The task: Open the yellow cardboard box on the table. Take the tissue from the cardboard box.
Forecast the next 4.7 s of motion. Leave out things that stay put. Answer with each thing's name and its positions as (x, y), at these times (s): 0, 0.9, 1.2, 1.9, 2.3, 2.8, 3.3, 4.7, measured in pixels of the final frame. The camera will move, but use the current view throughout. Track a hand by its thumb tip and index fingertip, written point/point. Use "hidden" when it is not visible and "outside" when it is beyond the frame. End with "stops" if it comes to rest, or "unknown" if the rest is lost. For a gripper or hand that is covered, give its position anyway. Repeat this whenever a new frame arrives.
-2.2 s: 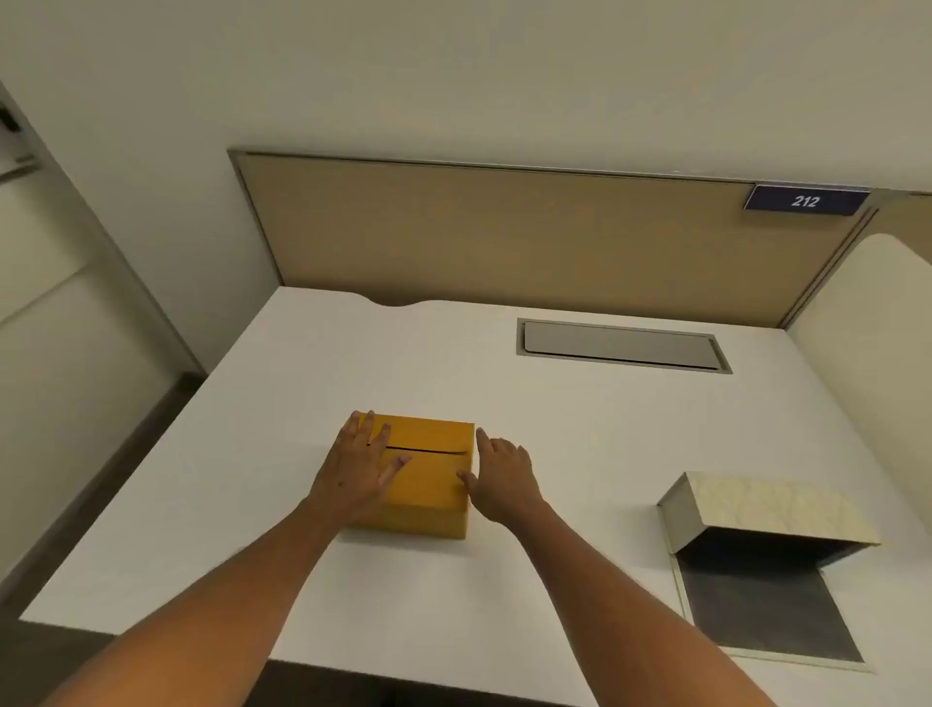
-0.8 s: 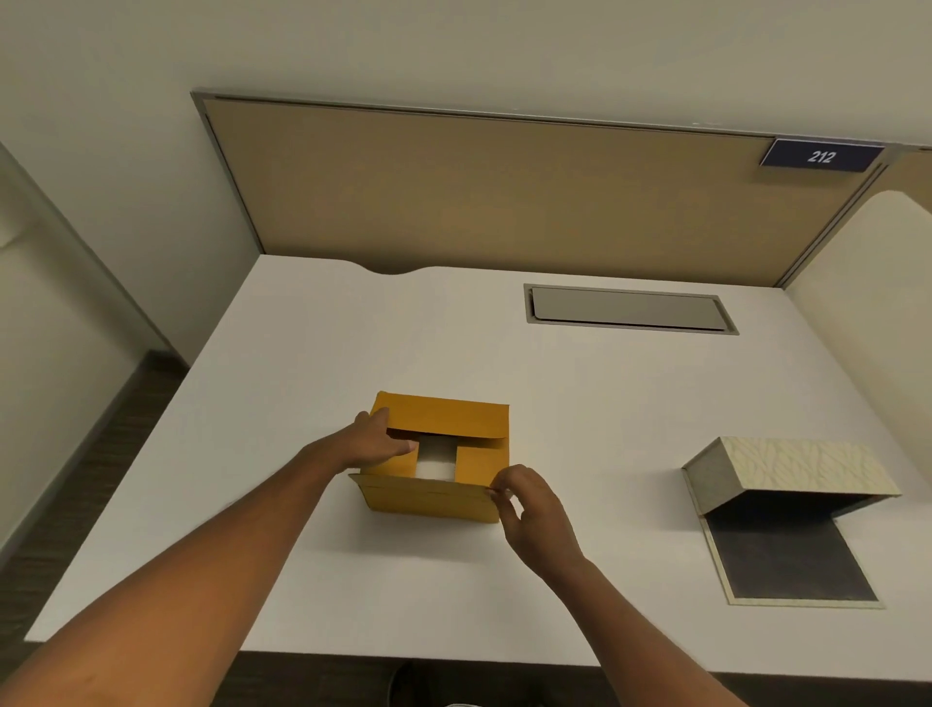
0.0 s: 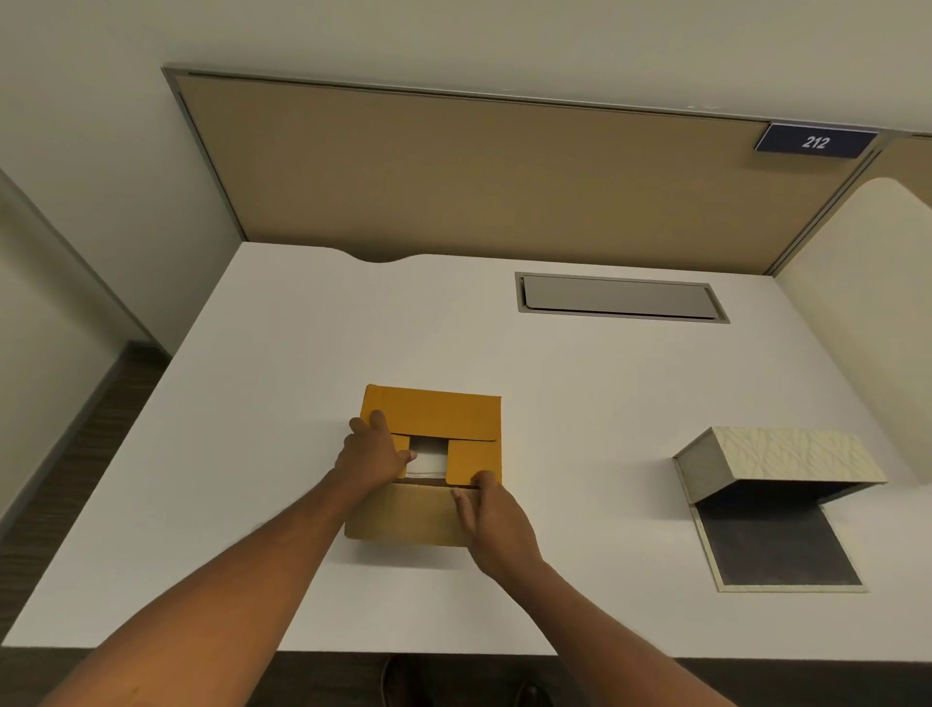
yellow cardboard box: (431, 461) (425, 443) (426, 443) (432, 441) (430, 439) stops
left hand: (416, 451)/(378, 417) (395, 360)/(367, 347) (425, 374)/(398, 362) (404, 400)/(392, 361) (342, 398)/(346, 362) (340, 418)/(331, 406) (349, 402)/(352, 386) (387, 461)/(404, 432)
right hand: (454, 488)/(468, 492) (440, 465)/(474, 444) (442, 462)/(475, 441) (499, 434)/(492, 437) (549, 437)/(538, 443) (526, 460)/(525, 450) (525, 443)/(521, 452) (464, 464)/(468, 444)

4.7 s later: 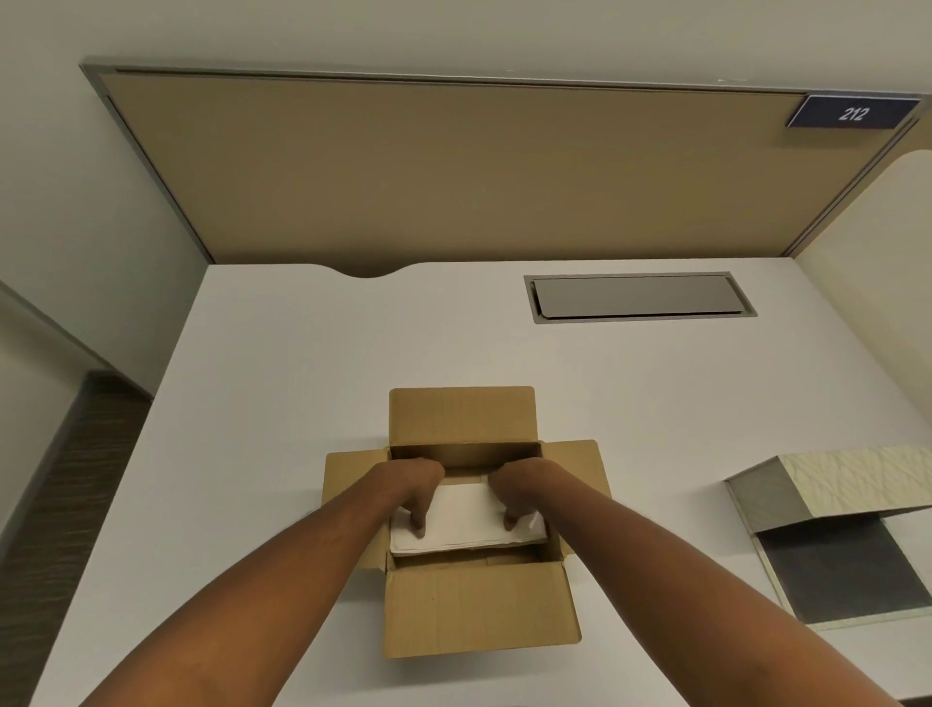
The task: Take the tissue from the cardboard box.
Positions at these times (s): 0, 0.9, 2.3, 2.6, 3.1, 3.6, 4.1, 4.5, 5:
stack of white tissues: (466, 518) (468, 524) (464, 512) (455, 500) (461, 491) (465, 489) (468, 490) (488, 490) (589, 507)
left hand: (422, 535)/(433, 491) (421, 547)/(429, 498) (433, 530)/(454, 477) (428, 513)/(444, 468) (428, 513)/(429, 465) (430, 509)/(431, 460) (427, 514)/(425, 461) (436, 488)/(412, 431) (523, 486)/(499, 455)
right hand: (509, 525)/(507, 496) (505, 537)/(499, 483) (495, 536)/(467, 490) (488, 526)/(468, 470) (499, 512)/(490, 474) (510, 510)/(499, 472) (511, 507)/(500, 455) (536, 478)/(548, 421) (632, 463)/(634, 423)

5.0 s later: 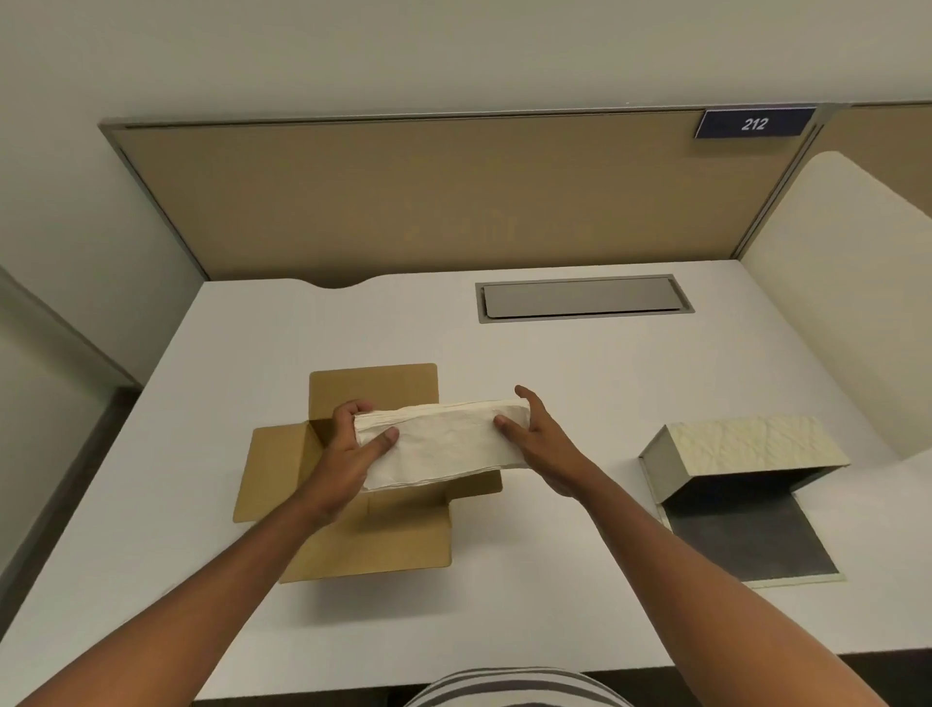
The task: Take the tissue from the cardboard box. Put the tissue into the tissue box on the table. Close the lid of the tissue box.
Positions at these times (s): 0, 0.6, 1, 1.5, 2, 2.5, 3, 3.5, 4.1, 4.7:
stack of white tissues: (441, 443) (595, 510) (689, 553) (761, 540) (746, 525) (739, 527) (742, 526) (743, 524) (754, 530) (754, 530)
left hand: (391, 428)/(376, 404) (547, 482)/(546, 477) (643, 520)/(616, 514) (735, 529)/(703, 519) (717, 515)/(682, 507) (711, 515)/(659, 509) (711, 514)/(654, 502) (713, 510)/(653, 502) (684, 447)/(659, 425) (696, 455)/(653, 470)
right hand: (496, 414)/(514, 387) (645, 481)/(638, 457) (739, 528)/(734, 502) (812, 521)/(806, 520) (797, 504)/(797, 506) (794, 504)/(808, 496) (796, 504)/(807, 504) (794, 500)/(807, 498) (840, 436)/(852, 406) (808, 443)/(821, 435)

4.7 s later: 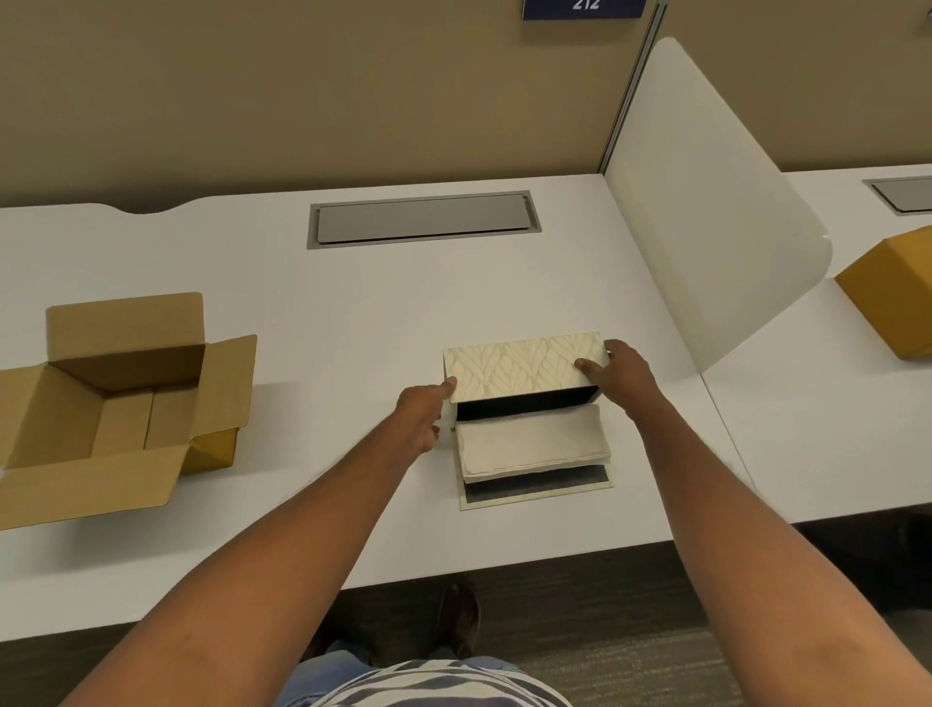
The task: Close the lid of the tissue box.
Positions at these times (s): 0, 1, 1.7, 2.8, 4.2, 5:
cream patterned tissue box: (526, 394) (530, 407) (529, 414) (533, 415) (532, 409) (534, 418)
left hand: (461, 377)/(437, 395) (462, 404)/(448, 451) (457, 419)/(463, 454) (509, 496)/(483, 382) (529, 441)/(485, 358) (520, 460)/(490, 384)
right hand: (577, 360)/(601, 351) (585, 388)/(598, 349) (589, 396)/(598, 360) (590, 395)/(600, 352) (587, 389)/(592, 353) (591, 424)/(599, 382)

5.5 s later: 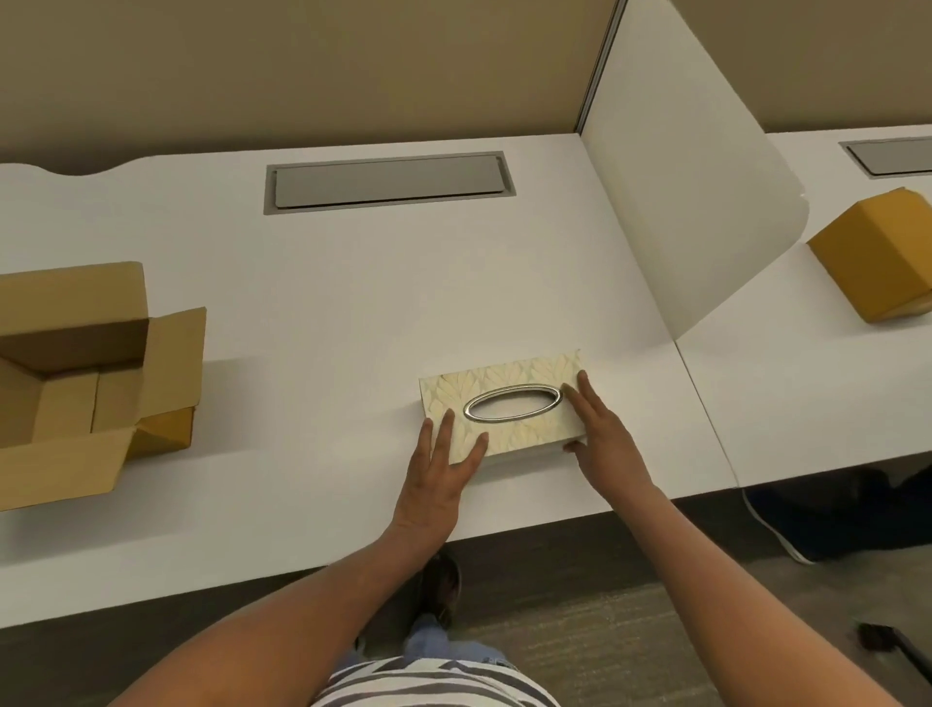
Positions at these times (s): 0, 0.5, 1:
left hand: (431, 494)/(477, 436) (433, 495)/(474, 442) (453, 431)/(436, 391)
right hand: (572, 446)/(567, 383) (575, 450)/(568, 384) (573, 417)/(569, 377)

